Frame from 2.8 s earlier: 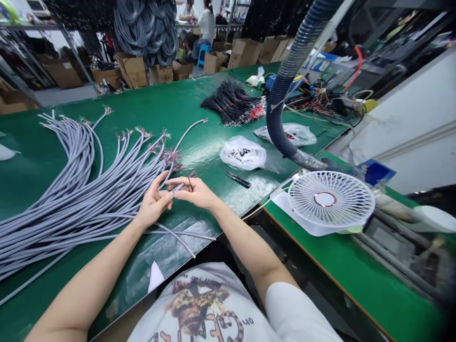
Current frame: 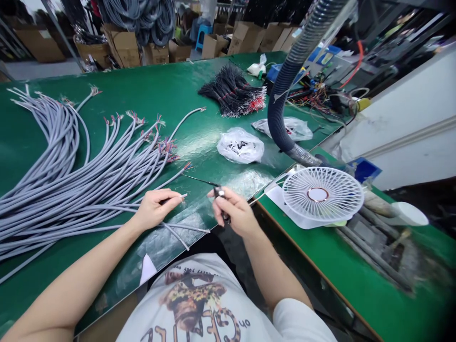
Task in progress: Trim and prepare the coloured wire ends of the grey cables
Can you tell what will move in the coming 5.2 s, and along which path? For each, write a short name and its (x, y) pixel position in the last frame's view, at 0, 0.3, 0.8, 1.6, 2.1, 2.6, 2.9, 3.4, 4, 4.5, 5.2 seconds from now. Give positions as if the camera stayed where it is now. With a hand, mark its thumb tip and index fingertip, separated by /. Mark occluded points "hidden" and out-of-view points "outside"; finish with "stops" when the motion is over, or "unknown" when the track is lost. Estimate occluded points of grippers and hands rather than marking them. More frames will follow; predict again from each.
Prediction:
black thread snips: (222, 204) (205, 218) (203, 217) (198, 207) (202, 198) (197, 204) (198, 192) (200, 199) (198, 196) (192, 181) (197, 189)
grey multicore cable: (180, 198) (185, 201) (185, 202) (186, 205) (186, 204) (185, 200) (185, 206) (182, 195) (176, 189) (177, 200) (177, 193)
left hand: (181, 198)/(183, 201) (185, 204)/(186, 203) (185, 205)/(187, 202) (186, 208)/(186, 207) (185, 206)/(186, 205) (185, 202)/(186, 206) (186, 210)/(188, 208) (180, 199)/(184, 195) (177, 192)/(178, 188) (181, 200)/(181, 201) (178, 193)/(177, 195)
right hand: (218, 198)/(212, 195) (198, 213)/(192, 214) (196, 213)/(190, 214) (197, 209)/(192, 206) (189, 205)/(191, 210) (195, 203)/(187, 200) (189, 201)/(191, 205) (186, 195)/(186, 200) (183, 196)/(183, 202) (180, 181)/(185, 189) (184, 189)/(188, 190)

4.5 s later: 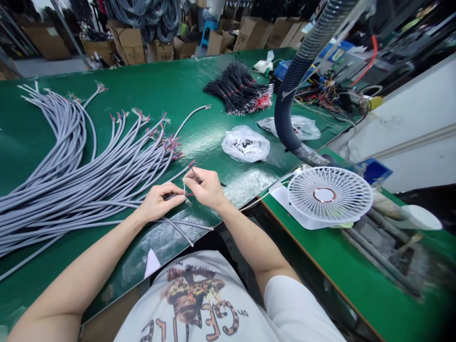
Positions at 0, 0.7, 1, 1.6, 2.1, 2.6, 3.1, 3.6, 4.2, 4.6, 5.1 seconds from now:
black thread snips: (197, 178) (201, 186) (194, 196) (188, 195) (185, 192) (195, 194) (255, 134) (213, 179) (196, 180) stops
grey multicore cable: (182, 197) (181, 189) (181, 187) (181, 190) (180, 188) (181, 190) (187, 197) (181, 188) (177, 185) stops
left hand: (185, 197)/(186, 197) (182, 189)/(182, 191) (182, 188)/(179, 190) (182, 189)/(179, 190) (181, 190)/(178, 191) (185, 193)/(182, 194) (191, 201)/(190, 197) (183, 191)/(179, 190) (178, 187)/(175, 188) stops
right hand: (185, 177)/(189, 185) (189, 186)/(193, 186) (192, 201)/(192, 193) (186, 199)/(187, 188) (184, 197)/(184, 190) (182, 196)/(183, 187) (251, 141)/(249, 143) (200, 179)/(200, 176) (181, 183)/(181, 185) stops

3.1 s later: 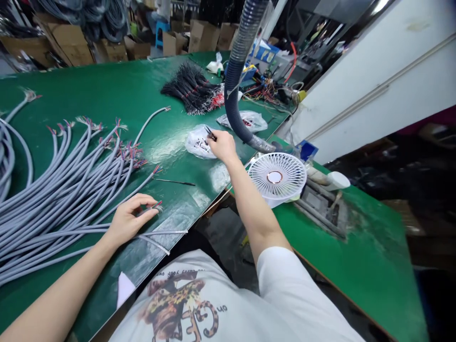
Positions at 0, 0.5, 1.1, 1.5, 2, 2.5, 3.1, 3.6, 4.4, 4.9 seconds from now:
black thread snips: (211, 134) (175, 185) (159, 189) (157, 188) (157, 188) (154, 183) (155, 188) (145, 186) (147, 201) (148, 204)
grey multicore cable: (153, 207) (145, 200) (138, 198) (137, 196) (138, 196) (136, 202) (139, 201) (135, 201) (135, 202) (137, 206)
left hand: (158, 211)/(157, 207) (147, 202)/(143, 202) (140, 199)/(138, 201) (141, 198)/(137, 199) (141, 199)/(136, 199) (136, 203)/(132, 201) (143, 203)/(136, 203) (138, 204)/(143, 188) (140, 205)/(143, 204) (146, 211)/(145, 213)
right hand: (209, 141)/(208, 143) (161, 187)/(162, 184) (141, 195)/(144, 197) (139, 196)/(142, 196) (142, 194)/(142, 195) (138, 193)/(141, 192) (138, 196)/(142, 197) (134, 198)/(139, 197) (145, 204)/(146, 200) (144, 207)/(147, 206)

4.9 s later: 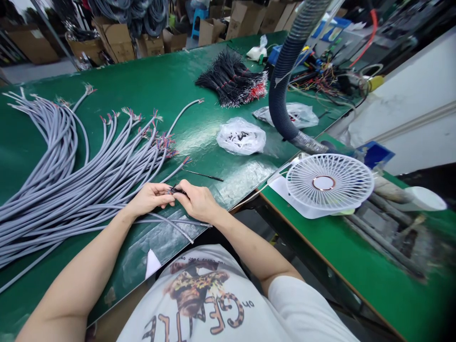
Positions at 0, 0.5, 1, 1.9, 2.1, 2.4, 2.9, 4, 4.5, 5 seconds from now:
black thread snips: (178, 192) (178, 194) (173, 201) (264, 139) (229, 171) (203, 195) (198, 199) (185, 181) (188, 172) (198, 168)
grey multicore cable: (167, 193) (171, 193) (169, 199) (178, 209) (180, 213) (179, 209) (178, 203) (165, 186) (162, 182) (155, 173)
left hand: (176, 198)/(174, 200) (172, 191)/(175, 190) (174, 191)/(173, 196) (181, 210)/(183, 211) (180, 217)/(184, 216) (180, 214)/(182, 214) (180, 206)/(180, 208) (170, 192)/(163, 188) (163, 185)/(161, 180) (154, 174)/(151, 169)
right hand: (174, 195)/(177, 194) (173, 199)/(177, 197) (171, 207)/(176, 207) (251, 135)/(247, 137) (219, 170)/(213, 173) (191, 202)/(186, 200) (185, 203)/(189, 207) (170, 188)/(171, 188) (179, 181)/(175, 181) (187, 168)/(190, 172)

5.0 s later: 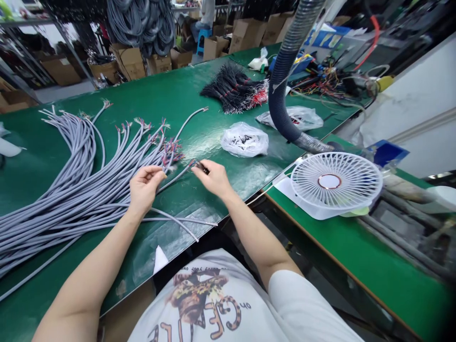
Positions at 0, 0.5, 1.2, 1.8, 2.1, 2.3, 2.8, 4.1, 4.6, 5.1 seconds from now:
black thread snips: (203, 168) (215, 167) (228, 165) stops
thin black-handled pick: (211, 175) (211, 175) (223, 176) (202, 187) (203, 188) (202, 188) (202, 191) (196, 189) stops
grey multicore cable: (186, 228) (186, 228) (185, 188) (185, 185) (186, 185) (186, 185) (189, 189) (186, 186) stops
left hand: (163, 173)/(160, 169) (184, 208)/(181, 207) (187, 193)/(192, 185) (185, 190)/(189, 182) (185, 190)/(189, 182) (185, 190)/(190, 182) (188, 194)/(192, 186) (186, 190)/(190, 185) (185, 188)/(188, 185) (184, 187)/(189, 185)
right hand: (193, 168)/(195, 172) (217, 169)/(217, 166) (223, 180)/(216, 177) (207, 194)/(198, 186) (207, 195)/(197, 187) (207, 195)/(197, 186) (205, 194)/(195, 189) (200, 193)/(189, 187) (184, 220)/(175, 222) (198, 195)/(187, 187)

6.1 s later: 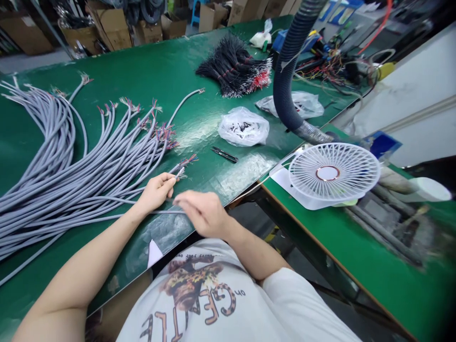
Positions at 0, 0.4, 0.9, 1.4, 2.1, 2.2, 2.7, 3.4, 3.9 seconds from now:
thin black-handled pick: (191, 183) (191, 183) (192, 183) (196, 185) (201, 189) (201, 189) (201, 190) (195, 186) (190, 182)
grey multicore cable: (176, 176) (176, 177) (179, 179) (181, 181) (184, 184) (184, 184) (184, 187) (174, 175) (172, 175)
left hand: (178, 179)/(179, 182) (179, 179)/(180, 182) (180, 184)/(183, 185) (181, 184)/(182, 191) (183, 189)/(185, 183) (183, 189)/(186, 184) (184, 191)/(183, 187) (174, 179)/(176, 184) (171, 178)/(173, 189)
right hand: (182, 202)/(172, 204) (193, 185)/(184, 180) (192, 185)/(183, 182) (181, 208)/(174, 213) (205, 192)/(197, 189) (205, 192)/(197, 189) (202, 192)/(195, 192) (201, 190)/(190, 186) (193, 185)/(183, 180)

